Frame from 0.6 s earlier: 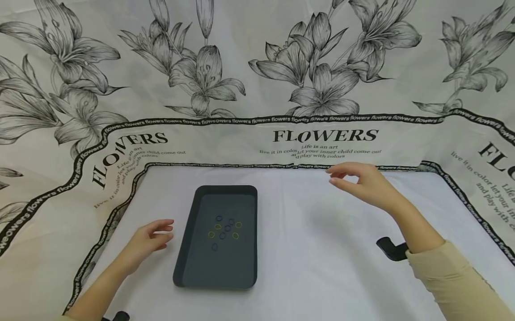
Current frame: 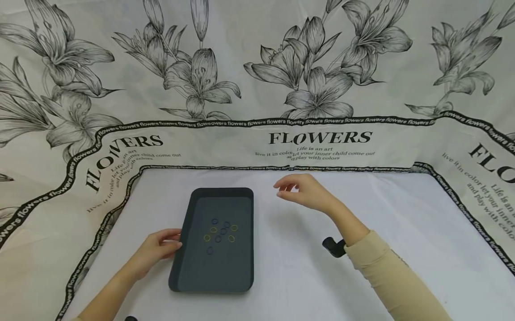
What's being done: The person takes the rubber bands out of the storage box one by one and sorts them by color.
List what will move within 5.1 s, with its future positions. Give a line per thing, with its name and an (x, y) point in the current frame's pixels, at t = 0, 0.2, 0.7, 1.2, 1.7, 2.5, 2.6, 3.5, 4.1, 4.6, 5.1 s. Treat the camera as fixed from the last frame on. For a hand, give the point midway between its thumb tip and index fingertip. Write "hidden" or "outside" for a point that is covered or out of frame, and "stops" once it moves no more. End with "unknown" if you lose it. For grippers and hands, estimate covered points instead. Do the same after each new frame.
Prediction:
yellow rubber band: (234, 227) (234, 227) (234, 227) hidden hidden hidden hidden hidden (232, 222) (237, 215) (249, 210)
right hand: (284, 191) (270, 204) (250, 220) (241, 226) (241, 236) (240, 236) (240, 236) (241, 230) (240, 220) (243, 212) (255, 208)

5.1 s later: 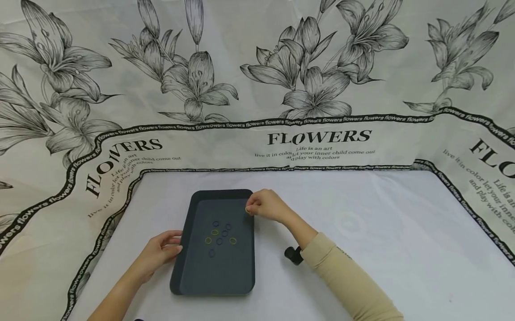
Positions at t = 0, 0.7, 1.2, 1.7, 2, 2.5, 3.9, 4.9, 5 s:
yellow rubber band: (249, 211) (269, 209) (277, 214) stops
right hand: (255, 209) (275, 202) (283, 209) (286, 212) (287, 212) (287, 208) (258, 205) (236, 225) (235, 226)

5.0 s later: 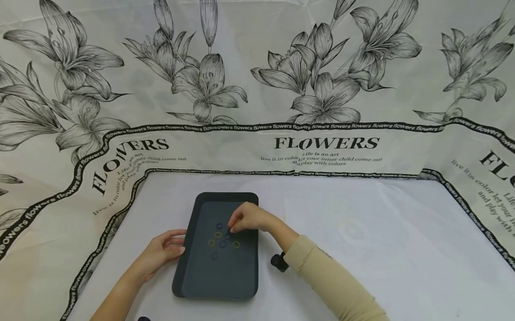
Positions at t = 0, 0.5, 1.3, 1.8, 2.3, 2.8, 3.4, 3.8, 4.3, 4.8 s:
yellow rubber band: (236, 244) (236, 244) (234, 244) (232, 239) (231, 231) (236, 224) (251, 216) (260, 210) (274, 207) (287, 211)
right hand: (239, 229) (242, 238) (243, 242) (240, 236) (238, 229) (243, 224) (258, 214) (268, 207) (281, 204) (292, 205)

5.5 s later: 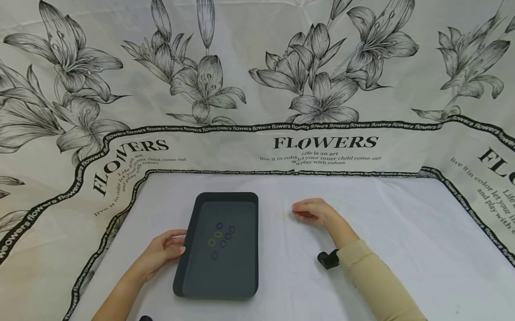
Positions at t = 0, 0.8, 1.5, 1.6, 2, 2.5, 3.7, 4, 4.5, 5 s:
right hand: (300, 207) (297, 214) (295, 212) (294, 212) (285, 206) (266, 201) (234, 208) (229, 212) (228, 218) (235, 223)

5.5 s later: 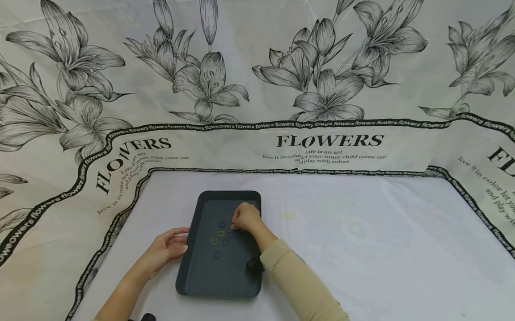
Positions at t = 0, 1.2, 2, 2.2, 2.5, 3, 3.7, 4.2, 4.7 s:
blue rubber band: (233, 227) (230, 227) (229, 221) (230, 219) (235, 217) (241, 218) (255, 220) (264, 225) (276, 230)
right hand: (241, 225) (238, 224) (237, 215) (238, 214) (243, 212) (249, 212) (262, 215) (270, 220) (283, 226)

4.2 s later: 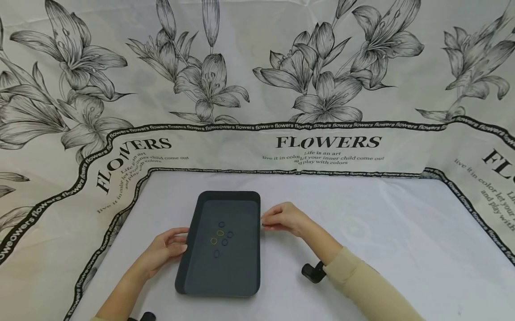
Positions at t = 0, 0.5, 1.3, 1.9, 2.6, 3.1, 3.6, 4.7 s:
blue rubber band: (263, 225) (275, 230) (284, 233) (286, 232) (287, 232) (287, 232) (287, 232) hidden
right hand: (270, 220) (282, 226) (292, 228) (294, 228) (287, 219) (271, 210) (257, 206) (239, 211)

